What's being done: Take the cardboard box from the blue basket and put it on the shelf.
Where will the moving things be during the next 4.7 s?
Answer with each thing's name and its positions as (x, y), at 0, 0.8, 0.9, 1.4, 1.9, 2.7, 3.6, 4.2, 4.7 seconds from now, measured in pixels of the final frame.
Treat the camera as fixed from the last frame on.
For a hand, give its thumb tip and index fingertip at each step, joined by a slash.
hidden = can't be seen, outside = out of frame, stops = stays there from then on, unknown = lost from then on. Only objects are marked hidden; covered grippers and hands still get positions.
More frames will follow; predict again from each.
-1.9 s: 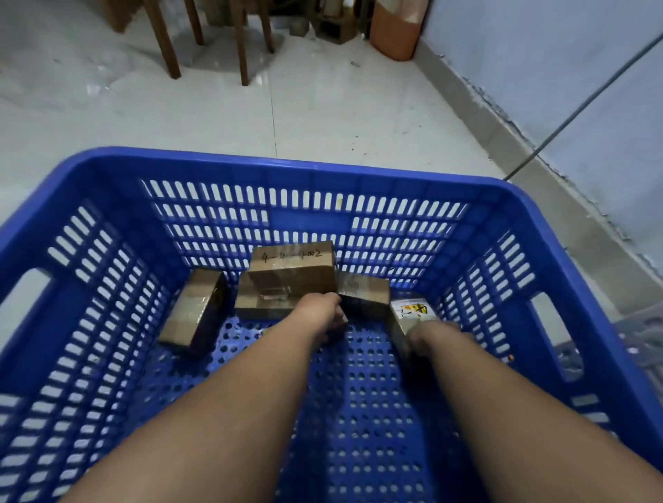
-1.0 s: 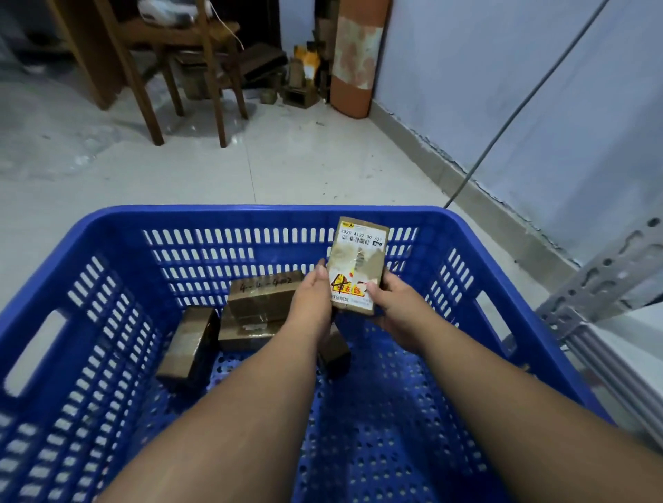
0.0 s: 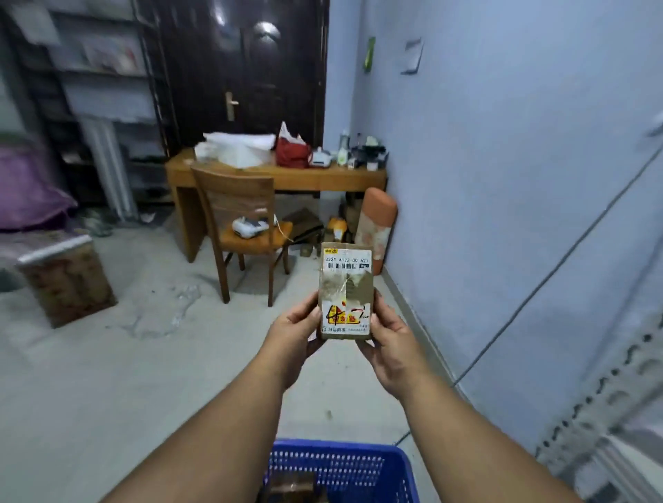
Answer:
cardboard box marked 4-2: (346, 290) (483, 122) (641, 174) hidden outside outside hidden hidden hidden
left hand: (321, 313)/(327, 294) (421, 182)/(431, 155) (533, 236)/(565, 191) outside outside (369, 358)/(382, 355) outside outside outside
right hand: (367, 320)/(363, 292) (511, 197)/(520, 144) (627, 269)/(650, 216) outside outside (501, 457)/(487, 490) outside outside outside

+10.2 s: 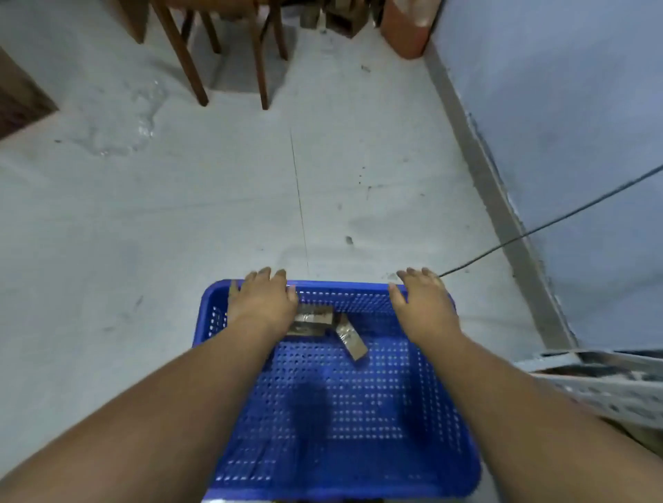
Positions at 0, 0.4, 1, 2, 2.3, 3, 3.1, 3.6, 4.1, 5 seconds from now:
cardboard box marked 3-2: (351, 337) (351, 337) (347, 367) outside hidden hidden hidden hidden hidden hidden
left hand: (289, 281)/(281, 267) (286, 368)/(282, 352) (300, 373)/(300, 379) (264, 66)/outside unknown
right hand: (391, 282)/(401, 266) (341, 356)/(366, 329) (356, 390)/(361, 368) (358, 97)/(384, 8) unknown

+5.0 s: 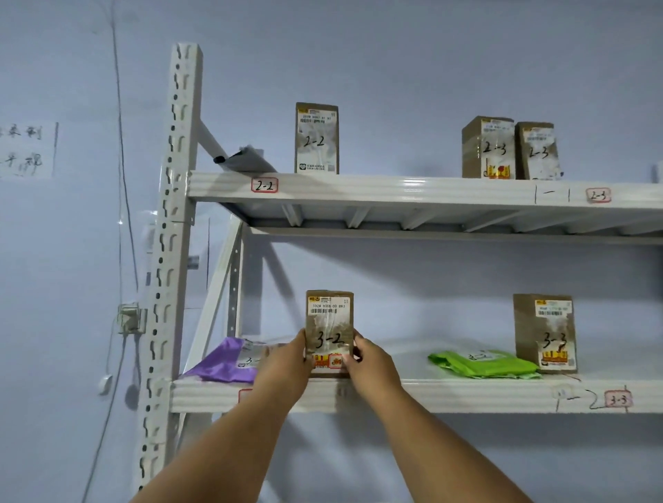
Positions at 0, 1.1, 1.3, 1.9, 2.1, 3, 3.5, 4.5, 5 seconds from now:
left hand: (311, 355)/(310, 331) (267, 347)/(263, 348) (162, 387)/(167, 378) unknown
right hand: (342, 353)/(340, 335) (305, 345)/(302, 328) (237, 386)/(230, 375) outside outside unknown

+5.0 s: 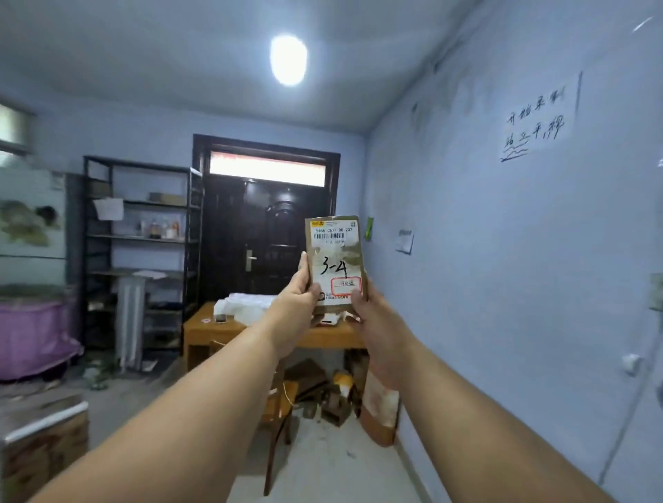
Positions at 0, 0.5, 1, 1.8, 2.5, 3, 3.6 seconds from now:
cardboard box marked 3-4: (336, 263) (338, 269) outside hidden hidden hidden hidden
left hand: (319, 287)/(310, 253) (314, 293)/(307, 254) outside unknown
right hand: (350, 288)/(346, 272) (356, 301)/(351, 276) outside unknown

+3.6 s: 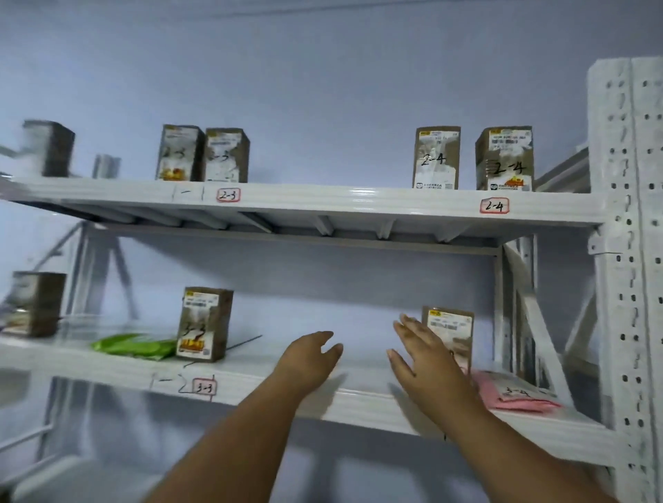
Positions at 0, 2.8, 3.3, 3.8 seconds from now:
right hand: (389, 347)/(394, 315) outside outside outside

